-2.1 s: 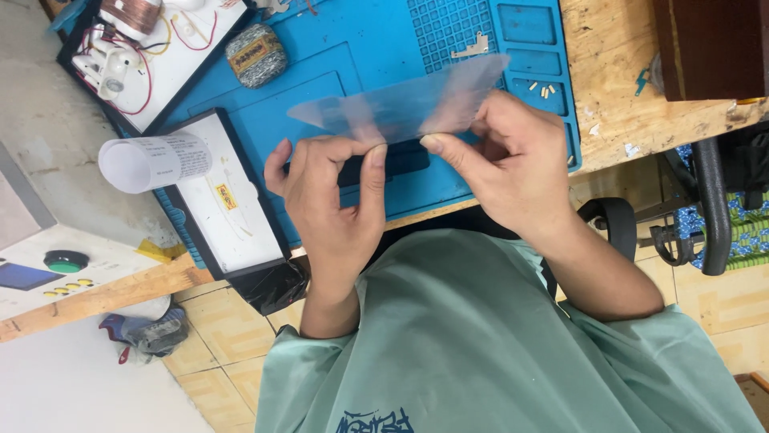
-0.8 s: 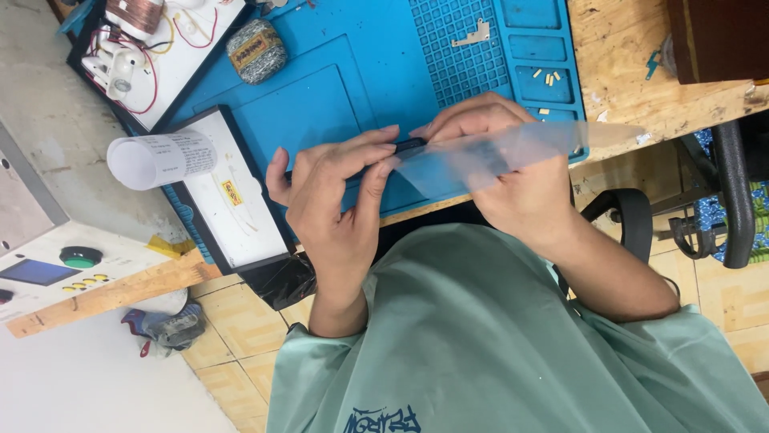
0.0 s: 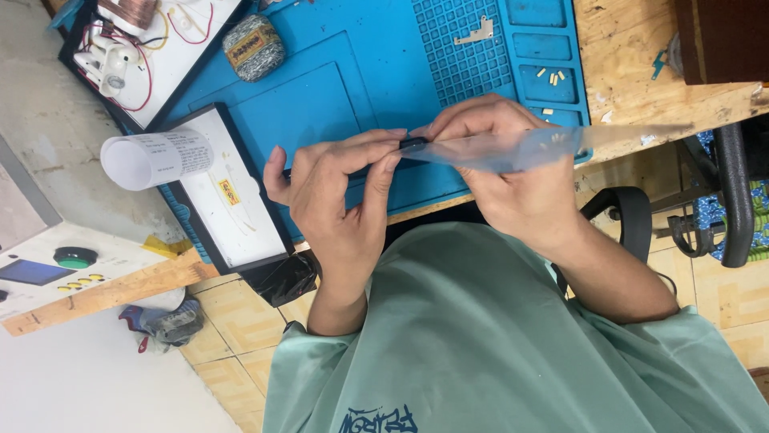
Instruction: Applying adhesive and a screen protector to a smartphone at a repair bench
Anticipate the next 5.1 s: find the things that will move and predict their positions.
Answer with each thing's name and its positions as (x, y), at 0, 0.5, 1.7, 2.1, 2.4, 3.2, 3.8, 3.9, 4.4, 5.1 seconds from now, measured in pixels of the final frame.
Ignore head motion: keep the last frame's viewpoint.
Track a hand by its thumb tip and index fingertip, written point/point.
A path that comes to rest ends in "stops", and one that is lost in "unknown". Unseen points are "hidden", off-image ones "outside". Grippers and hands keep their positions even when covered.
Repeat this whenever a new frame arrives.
translucent plastic sheet: (529, 147) (504, 171) (528, 163) (538, 173) (537, 179) (485, 123) (523, 144) (524, 144) (533, 149) (493, 120)

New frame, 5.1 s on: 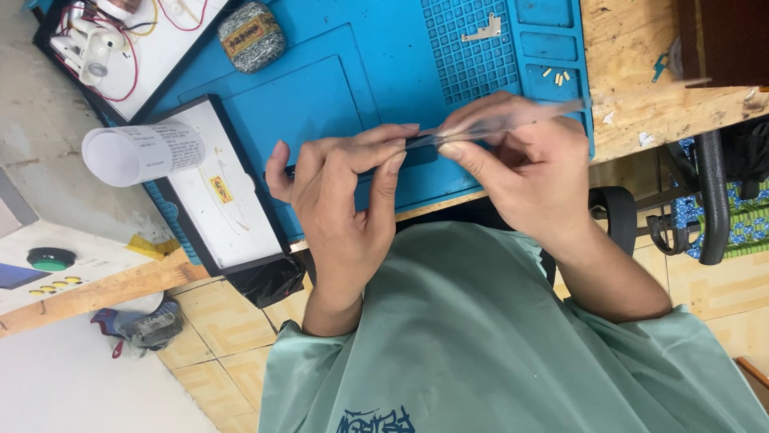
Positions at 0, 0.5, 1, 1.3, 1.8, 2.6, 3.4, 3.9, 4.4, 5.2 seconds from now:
translucent plastic sheet: (505, 120) (489, 117) (486, 109) (494, 108) (509, 129) (535, 171) (475, 200) (434, 67) (458, 138) (480, 158)
left hand: (388, 152)/(396, 158) (384, 157)/(391, 167) (378, 165)/(381, 166) (380, 163)/(381, 170) (380, 148)/(390, 160) (384, 145)/(394, 151) (382, 151)/(395, 158) (394, 156)/(399, 166) (389, 146)/(395, 153) (381, 149)/(402, 156)
right hand: (442, 146)/(457, 140) (450, 147)/(453, 142) (447, 150)/(481, 147) (450, 153)/(471, 143) (448, 141)/(456, 143) (450, 132)/(458, 134) (447, 135)/(452, 131) (449, 142)/(455, 146) (449, 138)/(453, 139) (459, 136)/(453, 136)

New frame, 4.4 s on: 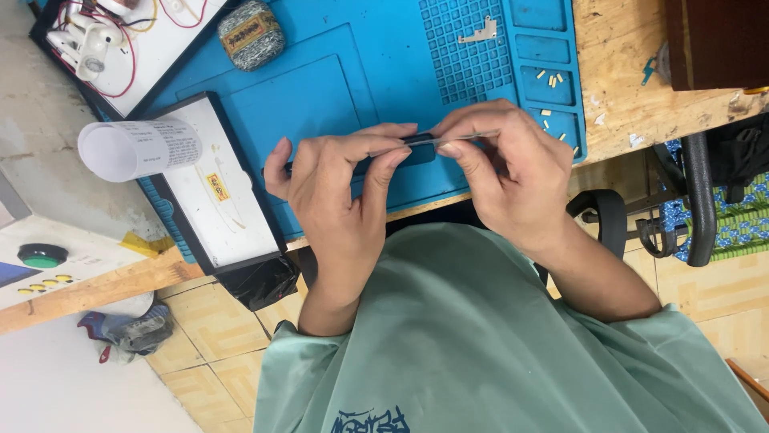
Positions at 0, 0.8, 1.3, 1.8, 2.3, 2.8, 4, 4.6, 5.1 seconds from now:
black smartphone: (357, 160) (362, 158) (363, 158) (363, 158) (363, 155) (363, 157) (359, 172) (335, 182) (342, 161)
translucent plastic sheet: (457, 137) (476, 157) (486, 168) (429, 165) (424, 156) (470, 154) (486, 84) (463, 63) (432, 35)
left hand: (389, 144)/(394, 152) (381, 147)/(401, 154) (394, 140)/(400, 152) (382, 153)/(402, 158) (384, 147)/(396, 157) (391, 146)/(401, 153) (395, 147)/(397, 150) (366, 128)/(358, 130) (386, 110)/(389, 115)
right hand: (448, 136)/(451, 138) (457, 135)/(451, 136) (462, 137)/(460, 135) (455, 131)/(452, 142) (454, 132)/(454, 134) (463, 134)/(452, 138) (461, 149)/(482, 105) unknown

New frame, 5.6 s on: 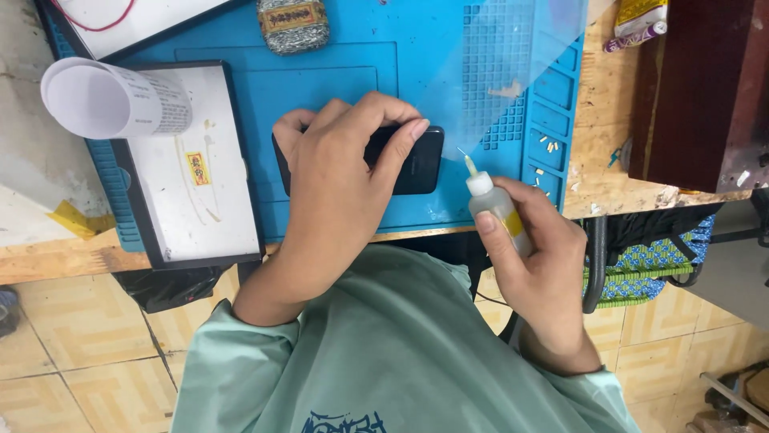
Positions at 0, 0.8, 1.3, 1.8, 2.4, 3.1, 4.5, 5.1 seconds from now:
black smartphone: (361, 162) (363, 162) (365, 180) (364, 194) (374, 188) (373, 184) (378, 183) (379, 173)
translucent plastic sheet: (505, 66) (505, 66) (505, 66) (555, 135) (559, 185) (542, 202) (551, 233) (518, 145)
left hand: (422, 124)/(419, 126) (424, 126)/(422, 128) (408, 147)/(410, 151) (428, 177)/(431, 180) (428, 183)/(433, 184) (414, 181)/(421, 188) (425, 178)/(426, 181) (444, 195)/(413, 136)
right hand: (483, 215)/(490, 187) (471, 209)/(499, 174) unknown

